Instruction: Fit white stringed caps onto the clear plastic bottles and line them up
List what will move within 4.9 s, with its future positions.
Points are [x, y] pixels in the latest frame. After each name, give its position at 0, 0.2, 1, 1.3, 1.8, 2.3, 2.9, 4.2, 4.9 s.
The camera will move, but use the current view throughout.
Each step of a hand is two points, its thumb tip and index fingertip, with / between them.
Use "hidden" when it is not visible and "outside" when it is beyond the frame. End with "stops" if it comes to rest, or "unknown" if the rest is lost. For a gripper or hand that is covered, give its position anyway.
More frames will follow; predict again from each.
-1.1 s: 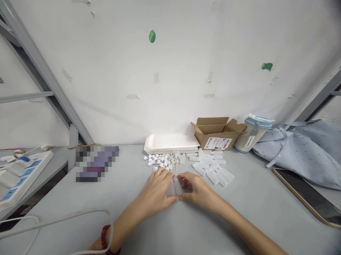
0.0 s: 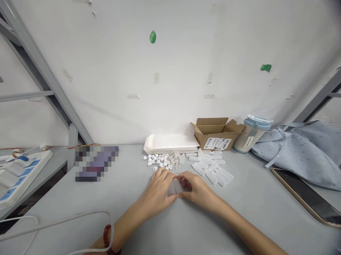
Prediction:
left hand: [175, 194]/[179, 182] [175, 194]/[179, 182] [153, 203]/[153, 175] [159, 205]/[156, 174] [161, 204]/[157, 178] [159, 202]/[156, 177] [161, 198]/[155, 181] [162, 180]/[153, 179] [179, 160]/[177, 165]
right hand: [182, 194]/[177, 183] [182, 194]/[177, 182] [179, 198]/[175, 180] [174, 202]/[173, 179] [172, 202]/[173, 179] [172, 204]/[172, 179] [172, 203]/[173, 178] [196, 170]/[193, 163] [195, 174]/[192, 170]

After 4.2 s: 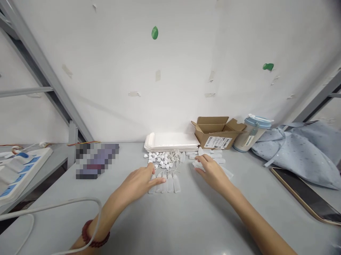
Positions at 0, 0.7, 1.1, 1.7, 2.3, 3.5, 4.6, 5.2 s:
clear plastic bottle: [198, 166] [193, 168] [191, 170] [187, 170] [182, 173] stops
white stringed cap: hidden hidden [178, 149] [176, 164] [175, 164] [180, 166] stops
left hand: [163, 177]/[154, 177] [179, 158]/[178, 162] [178, 147]/[177, 154] [173, 164]/[177, 165] [172, 166]/[176, 164] [177, 172]/[184, 168] [179, 171]/[178, 170] [176, 172]/[179, 170]
right hand: [197, 168]/[194, 161] [195, 172]/[192, 168] [194, 174]/[191, 170] [187, 171]/[185, 167] [183, 176]/[181, 170] [185, 176]/[179, 164] [183, 178]/[181, 170] [182, 176]/[181, 171]

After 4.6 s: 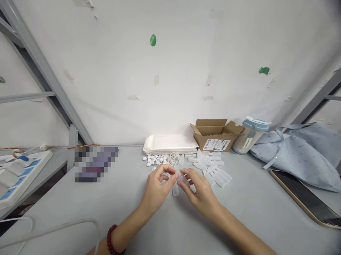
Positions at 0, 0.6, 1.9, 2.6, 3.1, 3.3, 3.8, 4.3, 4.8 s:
clear plastic bottle: [182, 179] [181, 178] [180, 187] [180, 184] [181, 187] [181, 187] [181, 187] hidden hidden
clear plastic bottle: hidden hidden hidden hidden hidden hidden [185, 168] [176, 176] [174, 178]
white stringed cap: hidden hidden hidden hidden hidden [165, 156] [170, 173] [170, 171] [169, 170]
left hand: [177, 174]/[176, 174] [174, 176]/[177, 173] [179, 194]/[181, 183] [182, 185]/[181, 178] [170, 159]/[173, 160] [165, 156]/[167, 156] [168, 174]/[170, 175] stops
right hand: [181, 182]/[179, 173] [180, 179]/[179, 175] [184, 181]/[180, 184] [186, 178]/[181, 182] [182, 161]/[179, 163] [182, 161]/[180, 164] [191, 168]/[188, 167] [182, 184]/[178, 186] [180, 190]/[176, 193]

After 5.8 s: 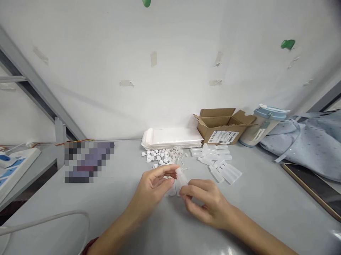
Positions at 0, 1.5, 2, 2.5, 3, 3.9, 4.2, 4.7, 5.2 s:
clear plastic bottle: [182, 179] [186, 182] [188, 175] [198, 169] [193, 169] [191, 176] [192, 181] [190, 185] [191, 186]
white stringed cap: [177, 169] [180, 178] [188, 168] [195, 159] [191, 160] [189, 164] [192, 169] hidden hidden
left hand: [175, 178]/[180, 167] [183, 182]/[188, 172] [190, 194]/[193, 173] [193, 174]/[199, 162] [191, 174]/[195, 163] [190, 181]/[192, 166] [192, 184]/[195, 171] [191, 192]/[194, 182] [193, 193]/[193, 181]
right hand: [187, 196]/[180, 198] [186, 186]/[179, 173] [187, 177]/[184, 172] [197, 164]/[198, 162] [193, 165]/[193, 164] [191, 170]/[188, 170] [194, 173]/[190, 175] [193, 180]/[192, 187] [193, 178]/[189, 171]

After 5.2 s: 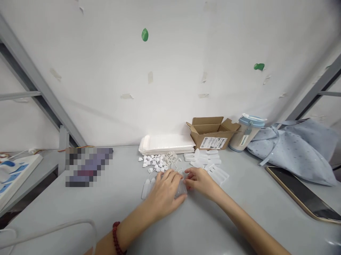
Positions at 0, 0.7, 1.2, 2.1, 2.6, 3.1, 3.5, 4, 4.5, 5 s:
clear plastic bottle: hidden [196, 164] [194, 161] [181, 174] [178, 177] [176, 179] [176, 179] [176, 177] [177, 177] [186, 172]
white stringed cap: hidden hidden [181, 152] [170, 174] [170, 173] [170, 174] [170, 173] [172, 172] [174, 171] [184, 163]
left hand: [184, 194]/[184, 183] [178, 158]/[182, 162] [179, 152]/[182, 154] [173, 173]/[174, 174] [169, 171]/[172, 176] [171, 173]/[170, 175] [174, 174]/[170, 172] [172, 171]/[171, 173] [174, 173]/[177, 173] [185, 180]/[189, 167]
right hand: [185, 180]/[182, 174] [200, 168]/[194, 164] [202, 166]/[193, 163] [184, 176]/[178, 171] [179, 179]/[177, 172] [177, 181]/[173, 171] [177, 181]/[169, 170] [179, 177]/[172, 171] [178, 179]/[172, 174] [184, 168]/[183, 167]

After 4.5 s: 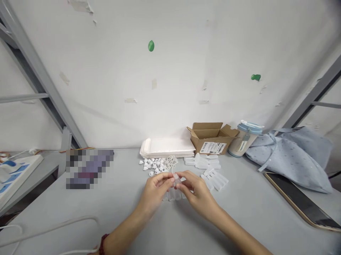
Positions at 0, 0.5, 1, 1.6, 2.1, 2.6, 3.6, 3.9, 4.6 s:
clear plastic bottle: [178, 181] [187, 177] [190, 181] [188, 186] stops
white stringed cap: [174, 175] [185, 167] [188, 172] hidden hidden [186, 178] [186, 178] [186, 178] hidden
white stringed cap: hidden hidden hidden hidden hidden hidden [173, 162] [170, 169] [176, 178]
left hand: [175, 177]/[177, 177] [185, 184]/[189, 172] [189, 187]/[191, 174] [189, 195]/[190, 182] [191, 198]/[190, 184] [173, 164]/[175, 163] [174, 164]/[174, 156] [170, 175]/[171, 165] [173, 182]/[179, 178]
right hand: [178, 183]/[173, 178] [185, 172]/[183, 171] [193, 174]/[196, 185] [195, 181]/[191, 187] [194, 183]/[189, 185] [206, 164]/[198, 161] [205, 169]/[192, 158] [205, 166]/[194, 156] [199, 165]/[195, 163]

